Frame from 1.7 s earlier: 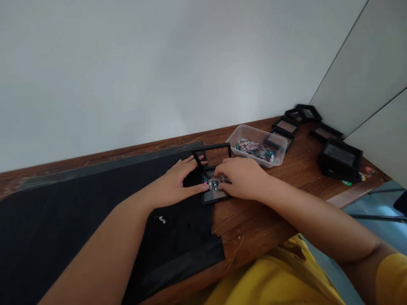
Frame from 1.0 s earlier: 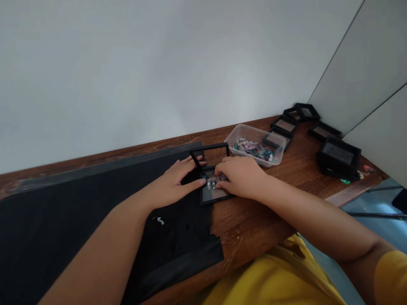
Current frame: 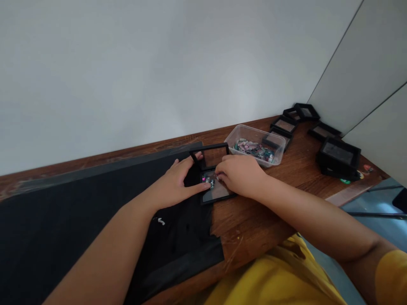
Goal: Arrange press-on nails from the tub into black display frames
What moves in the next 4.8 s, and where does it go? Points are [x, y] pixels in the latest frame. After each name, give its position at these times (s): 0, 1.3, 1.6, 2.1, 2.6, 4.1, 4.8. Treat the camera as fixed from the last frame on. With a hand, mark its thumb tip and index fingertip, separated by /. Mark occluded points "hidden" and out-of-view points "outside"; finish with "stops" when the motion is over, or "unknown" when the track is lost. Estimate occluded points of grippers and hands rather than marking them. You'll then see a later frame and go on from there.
left hand: [210, 183]/[206, 153] [217, 182]/[209, 152] [216, 180]/[208, 153] [211, 177]/[205, 154] [207, 174]/[203, 154] [208, 175]/[205, 157] [207, 170]/[206, 160]
right hand: [219, 175]/[218, 176] [219, 174]/[219, 172] [227, 173]/[220, 169] [228, 175]/[223, 171] [227, 174]/[219, 168] [255, 154]/[256, 149] [256, 155]/[255, 155]

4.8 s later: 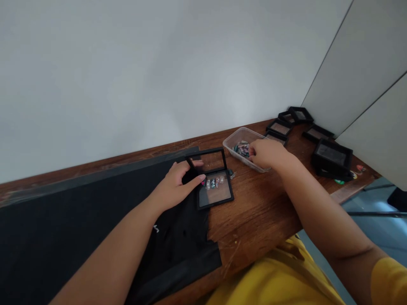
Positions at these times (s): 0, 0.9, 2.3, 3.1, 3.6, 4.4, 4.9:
pink glitter press-on nail: hidden [248, 121] [204, 171] [205, 173] [204, 171] [203, 170] [203, 168]
left hand: [204, 174]/[203, 164] [197, 167]/[194, 153] [210, 175]/[207, 164] [213, 175]/[209, 166] [213, 175]/[208, 163] [208, 171]/[207, 167] [208, 171]/[206, 165]
right hand: [252, 158]/[252, 158] [249, 121]/[248, 125] [199, 172]/[205, 175] [200, 175]/[205, 177] [205, 169]/[204, 175] [196, 168]/[207, 178] [192, 167]/[208, 177]

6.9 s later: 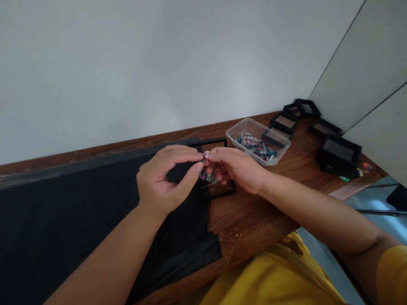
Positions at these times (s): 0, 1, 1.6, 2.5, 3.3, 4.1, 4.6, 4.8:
pink glitter press-on nail: [207, 154] [215, 149] [214, 152] [210, 157] [207, 166] stops
dark green press-on nail: hidden [206, 179] [204, 186] stops
left hand: [199, 161]/[204, 161] [202, 181]/[210, 175] [201, 185]/[206, 184] [204, 174]/[201, 173] [207, 174]/[209, 160] stops
right hand: [202, 153]/[207, 163] [212, 148]/[215, 157] [209, 151]/[213, 161] [206, 157]/[211, 166] [203, 166]/[211, 174] [201, 166]/[211, 174] [205, 168]/[210, 173] [201, 167]/[211, 173]

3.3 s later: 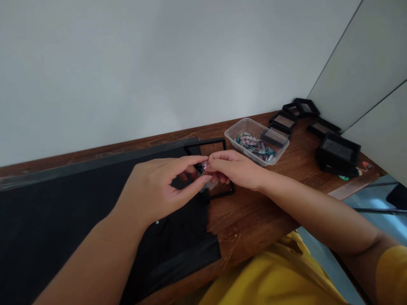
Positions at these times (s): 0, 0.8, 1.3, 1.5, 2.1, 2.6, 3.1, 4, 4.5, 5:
pink glitter press-on nail: [206, 166] [204, 165] [203, 166] [203, 167] [204, 168] [206, 179] [210, 187] [207, 185] stops
left hand: [206, 175]/[208, 160] [205, 173]/[207, 160] [205, 173]/[207, 161] [205, 173]/[207, 161] [204, 174]/[207, 164] [205, 183]/[207, 177] [211, 192]/[200, 194] [205, 191]/[206, 180] stops
right hand: [202, 167]/[210, 175] [200, 166]/[210, 174] [204, 168]/[208, 173] [200, 168]/[210, 173] [200, 169]/[210, 175] [210, 152]/[214, 161] [196, 168]/[205, 174] [234, 125]/[239, 134] [248, 136]/[250, 136] [250, 145]/[249, 137]

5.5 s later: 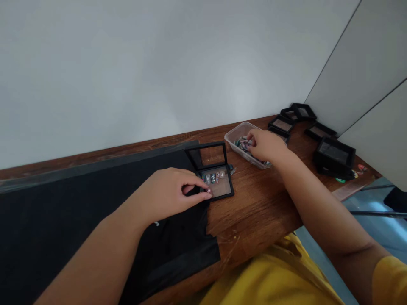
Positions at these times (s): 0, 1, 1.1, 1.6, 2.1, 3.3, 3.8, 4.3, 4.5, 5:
gray-teal press-on nail: hidden hidden hidden [246, 120] [245, 128] hidden [209, 173] [207, 166] [207, 168] [202, 164]
left hand: [208, 193]/[206, 189] [196, 193]/[198, 184] [195, 194]/[199, 184] [198, 195]/[201, 190] [197, 194]/[200, 193] [209, 193]/[209, 193] [205, 177]/[201, 181] [201, 169]/[206, 165] [203, 169]/[208, 169] [199, 169]/[205, 174]
right hand: [252, 149]/[247, 141] [256, 145]/[245, 139] [257, 138]/[246, 133] [254, 126]/[247, 123] [248, 132]/[245, 133] [215, 175]/[217, 176] [213, 174]/[216, 175] [207, 170]/[212, 171] [207, 173]/[210, 172] [211, 177]/[205, 166]

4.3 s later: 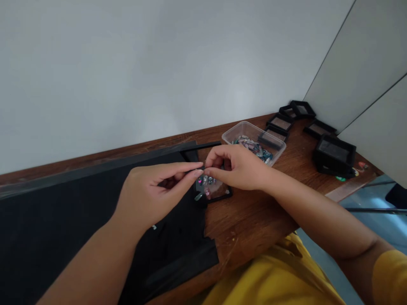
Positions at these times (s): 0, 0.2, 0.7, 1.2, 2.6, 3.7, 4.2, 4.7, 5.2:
gray-teal press-on nail: [203, 168] [204, 169] [198, 166] [197, 166] [200, 168] [201, 168] [201, 168] [206, 179] [210, 189]
left hand: [197, 170]/[203, 166] [199, 171]/[205, 170] [195, 171]/[202, 176] [193, 168]/[198, 178] [196, 176]/[200, 181] [205, 175]/[199, 177] [205, 174]/[194, 171] [175, 163]/[170, 178] [166, 167]/[163, 183]
right hand: [204, 171]/[209, 172] [204, 174]/[207, 173] [208, 178]/[201, 167] [197, 185]/[197, 170] [199, 170]/[204, 170] [196, 168]/[202, 169] [194, 171]/[203, 168] [209, 175]/[209, 178] [213, 186]/[210, 189]

